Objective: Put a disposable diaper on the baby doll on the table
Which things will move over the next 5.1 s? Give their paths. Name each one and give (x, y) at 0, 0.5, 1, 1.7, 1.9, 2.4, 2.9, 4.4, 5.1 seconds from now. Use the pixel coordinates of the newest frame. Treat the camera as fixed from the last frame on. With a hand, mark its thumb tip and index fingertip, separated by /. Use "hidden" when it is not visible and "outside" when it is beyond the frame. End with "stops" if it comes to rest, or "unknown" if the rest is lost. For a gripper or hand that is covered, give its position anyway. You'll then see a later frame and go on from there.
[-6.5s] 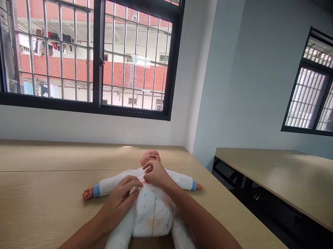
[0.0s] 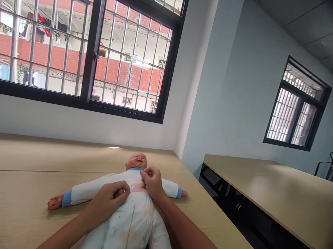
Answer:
white printed disposable diaper: (132, 216) (132, 214) (131, 216) (131, 213) stops
left hand: (130, 190)/(126, 197) (129, 205)/(125, 201) (112, 206)/(120, 198) unknown
right hand: (140, 170)/(144, 174) (144, 190)/(151, 197) (153, 219)/(155, 207) (146, 202)/(153, 202) (152, 204)/(152, 204) (150, 208)/(150, 206) (149, 198)/(148, 194) (146, 191)/(143, 190) (145, 190)/(147, 192)

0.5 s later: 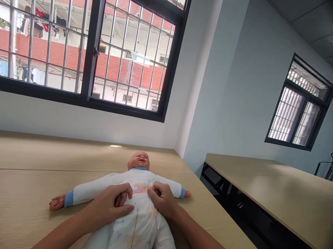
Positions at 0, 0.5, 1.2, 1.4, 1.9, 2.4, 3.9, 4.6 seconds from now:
left hand: (133, 206)/(129, 203) (116, 208)/(123, 199) unknown
right hand: (148, 190)/(155, 198) (158, 222)/(159, 209) (150, 203)/(157, 203) (156, 206)/(156, 205) (154, 210)/(155, 207) (153, 199)/(151, 195) (150, 191)/(147, 191) (148, 191)/(151, 193)

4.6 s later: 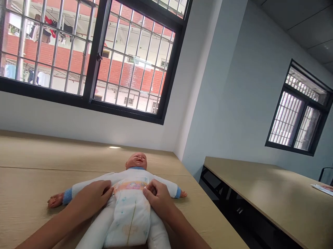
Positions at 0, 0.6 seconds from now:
left hand: (114, 185)/(108, 196) (119, 193)/(123, 196)

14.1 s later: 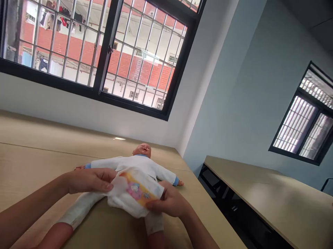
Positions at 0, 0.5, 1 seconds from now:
white printed disposable diaper: (133, 194) (132, 185) (135, 189)
left hand: (112, 188)/(119, 191) (124, 173)/(129, 175) (124, 161)/(131, 175)
right hand: (147, 208)/(144, 201) (142, 193)/(139, 176) (145, 179)/(141, 168)

